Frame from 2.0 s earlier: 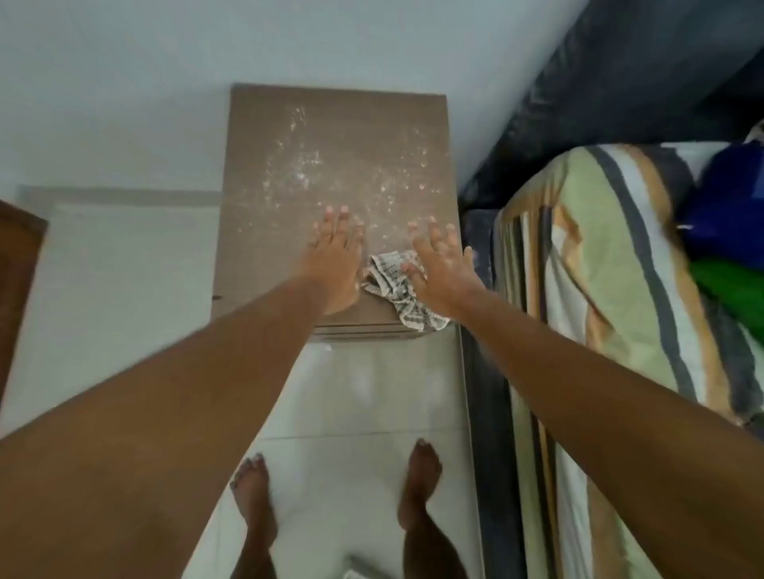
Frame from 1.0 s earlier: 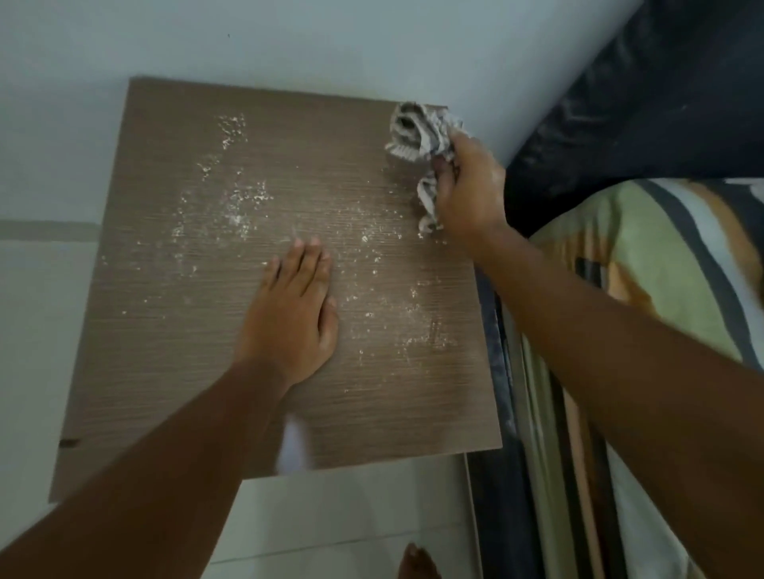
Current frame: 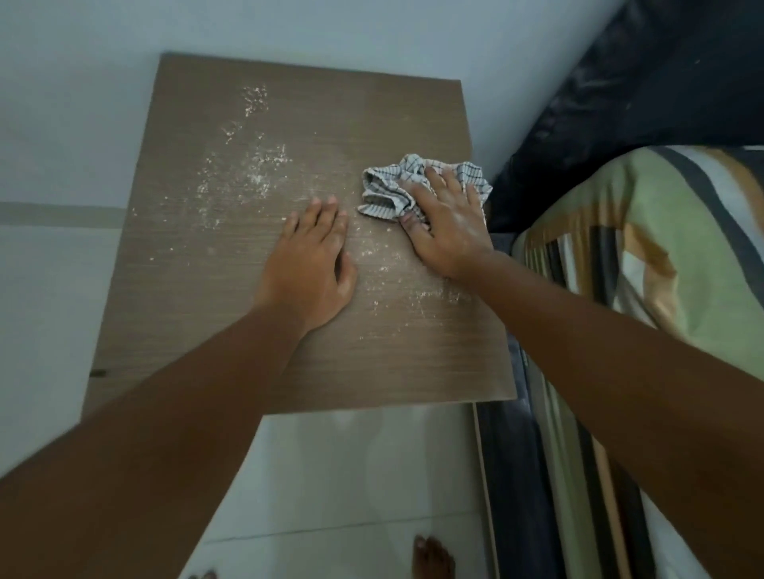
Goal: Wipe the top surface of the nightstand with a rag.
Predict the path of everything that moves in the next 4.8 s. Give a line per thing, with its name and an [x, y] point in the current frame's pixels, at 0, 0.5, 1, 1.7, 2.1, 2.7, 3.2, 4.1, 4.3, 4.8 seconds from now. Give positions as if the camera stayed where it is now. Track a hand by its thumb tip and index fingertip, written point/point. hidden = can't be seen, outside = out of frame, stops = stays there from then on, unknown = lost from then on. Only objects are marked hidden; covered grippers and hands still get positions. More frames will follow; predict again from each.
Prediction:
checkered white rag: [412, 187] [418, 328] [383, 504] [451, 74] [347, 79] [320, 190] [325, 335] [292, 232] [337, 111] [279, 75]
left hand: [346, 252]/[338, 212] [347, 253]/[339, 209] [346, 250]/[339, 212] [299, 213]/[295, 180] [297, 214]/[293, 184] [290, 217]/[291, 184] [290, 217]/[291, 179] [215, 192]/[210, 157] [211, 190]/[208, 155] [207, 188]/[209, 157]
right hand: [404, 212]/[403, 177] [402, 379]/[407, 319] [407, 511]/[377, 472] [452, 96]/[452, 86] [343, 88]/[359, 76] [333, 210]/[329, 177] [336, 363]/[331, 318] [312, 245]/[304, 211] [353, 126]/[356, 95] [288, 93]/[293, 64]

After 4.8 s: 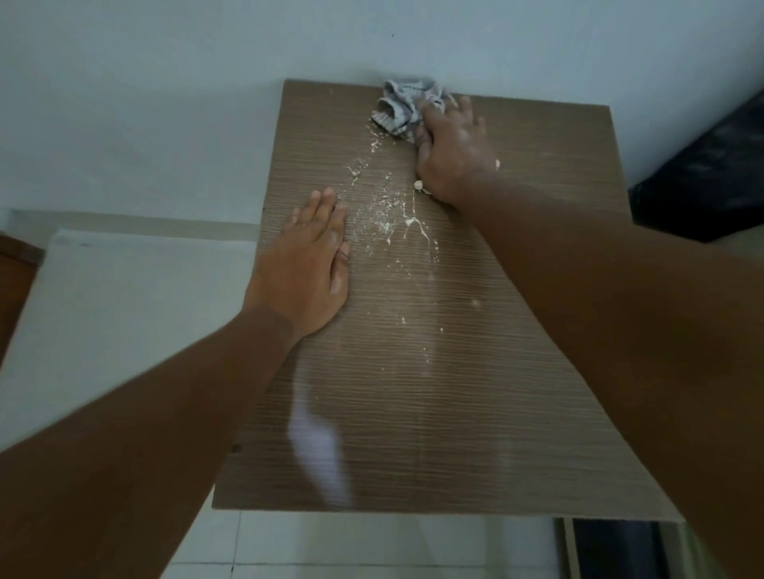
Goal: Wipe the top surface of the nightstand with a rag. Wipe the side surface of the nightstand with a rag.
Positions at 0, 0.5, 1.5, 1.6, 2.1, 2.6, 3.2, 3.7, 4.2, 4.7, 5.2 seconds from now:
checkered white rag: [409, 107] [381, 193] [375, 478] [373, 505] [422, 309] [373, 98] [288, 130] [279, 218] [266, 321] [241, 460] [281, 530]
left hand: [340, 243]/[336, 204] [340, 246]/[334, 202] [339, 249]/[334, 203] [338, 249]/[335, 203] [287, 218]/[279, 186] [268, 212]/[262, 199] [267, 211]/[256, 182] [257, 257]/[264, 263] [235, 351]/[252, 356] [208, 469]/[237, 464] [210, 534]/[221, 453]
right hand: [420, 129]/[425, 95] [399, 213]/[390, 177] [404, 504]/[382, 454] [404, 532]/[380, 487] [441, 304]/[424, 291] [379, 130]/[396, 93] [306, 143]/[302, 120] [306, 233]/[291, 205] [297, 340]/[283, 302] [271, 478]/[256, 441] [323, 527]/[284, 528]

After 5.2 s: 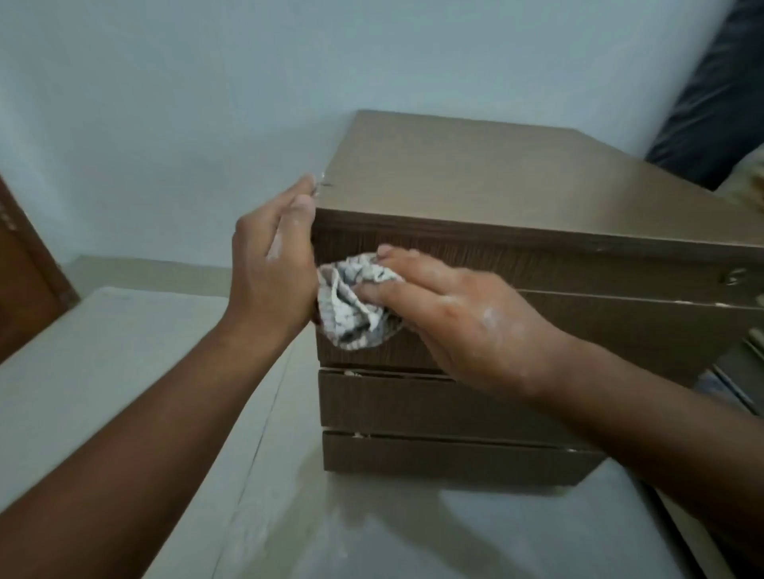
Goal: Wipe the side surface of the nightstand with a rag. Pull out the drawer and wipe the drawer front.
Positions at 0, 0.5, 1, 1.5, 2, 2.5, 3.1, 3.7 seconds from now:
checkered white rag: [356, 301] [441, 346] [457, 281] [408, 245] [338, 287] [608, 299] outside [489, 271]
tall brown wooden drawer: [561, 328] [561, 328] [481, 331] [546, 361] [520, 356] [522, 358] [531, 361] [555, 348]
left hand: [304, 196]/[314, 182] [249, 246]/[264, 237] [314, 290]/[315, 264] [301, 307]/[305, 288] [291, 318]/[299, 284] [312, 306]/[310, 282] [319, 314]/[308, 279] [316, 306]/[312, 262]
right hand: [406, 308]/[363, 284] [465, 333]/[436, 302] [492, 280]/[468, 258] [444, 275]/[433, 213] [367, 296]/[353, 269] [629, 312]/[626, 290] outside [506, 304]/[510, 264]

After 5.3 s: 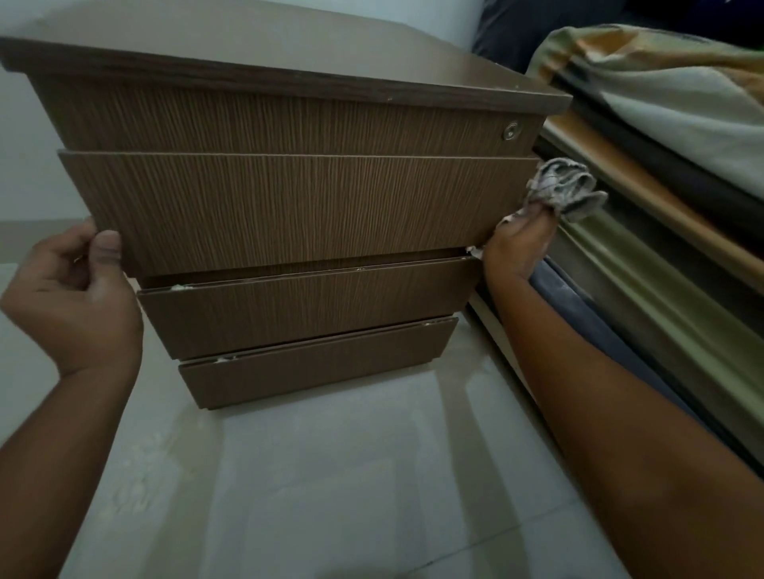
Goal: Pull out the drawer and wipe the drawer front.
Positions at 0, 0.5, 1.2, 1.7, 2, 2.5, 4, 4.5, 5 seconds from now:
checkered white rag: [561, 191] [458, 173] [148, 300] [279, 290] [414, 273] [526, 270] [381, 297] [487, 282] [405, 305]
brown wooden drawer: [328, 304] [319, 311] [337, 320] [342, 323] [319, 323] [329, 323] [315, 312] stops
left hand: [90, 229]/[104, 225] [150, 311]/[157, 288] [145, 342]/[156, 340] [147, 322]/[132, 291] [148, 321]/[133, 291] [152, 328]/[121, 285] [158, 331]/[144, 286] [173, 337]/[135, 312] [187, 376]/[175, 365]
right hand: [539, 210]/[539, 205] [426, 203]/[460, 180] [165, 320]/[143, 276] [299, 298]/[288, 276] [421, 281]/[420, 269] [533, 285]/[537, 272] [365, 324]/[363, 284] [458, 304]/[485, 293] [380, 329]/[414, 309]

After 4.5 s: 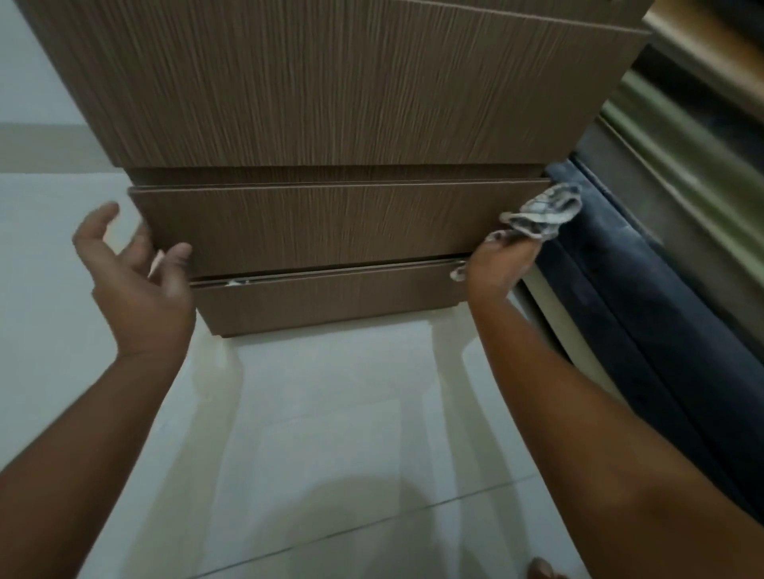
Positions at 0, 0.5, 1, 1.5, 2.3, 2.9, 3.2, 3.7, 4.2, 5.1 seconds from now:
checkered white rag: [540, 215] [444, 232] [306, 258] [227, 298] [471, 269] [503, 262] [362, 261] [244, 299] [321, 304] [482, 267]
brown wooden drawer with white interior: [340, 297] [343, 301] [357, 326] [348, 322] [351, 322] [350, 308] [339, 304] [338, 287] stops
left hand: [178, 250]/[131, 214] [197, 297]/[184, 286] [196, 328]/[190, 311] [195, 336]/[190, 290] [217, 326]/[215, 298] [222, 304]/[162, 278] [209, 310]/[172, 267] [201, 331]/[179, 279] [216, 322]/[185, 277] [219, 326]/[189, 279]
right hand: [501, 239]/[534, 229] [414, 258]/[453, 238] [291, 305]/[320, 252] [232, 313]/[243, 305] [479, 279]/[479, 281] [510, 274]/[501, 275] [370, 283]/[370, 267] [250, 328]/[238, 306] [326, 334]/[312, 308] [438, 305]/[478, 273]

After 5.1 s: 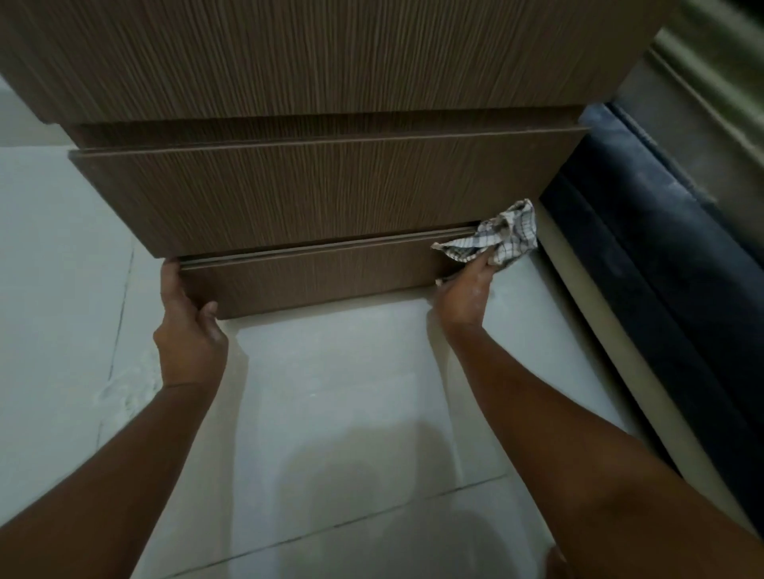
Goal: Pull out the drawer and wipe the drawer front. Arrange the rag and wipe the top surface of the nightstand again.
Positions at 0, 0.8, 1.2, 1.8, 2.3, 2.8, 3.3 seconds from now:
checkered white rag: [499, 236] [330, 279] [263, 261] [295, 235] [301, 68] hidden outside
left hand: [209, 309]/[170, 259] [307, 305]/[303, 276] [224, 233]/[229, 234] [277, 236]/[281, 210] [253, 73]/[260, 24] unknown
right hand: [449, 280]/[495, 243] [317, 245]/[316, 252] [283, 238]/[312, 209] [314, 222]/[312, 195] [342, 44]/[364, 15] unknown

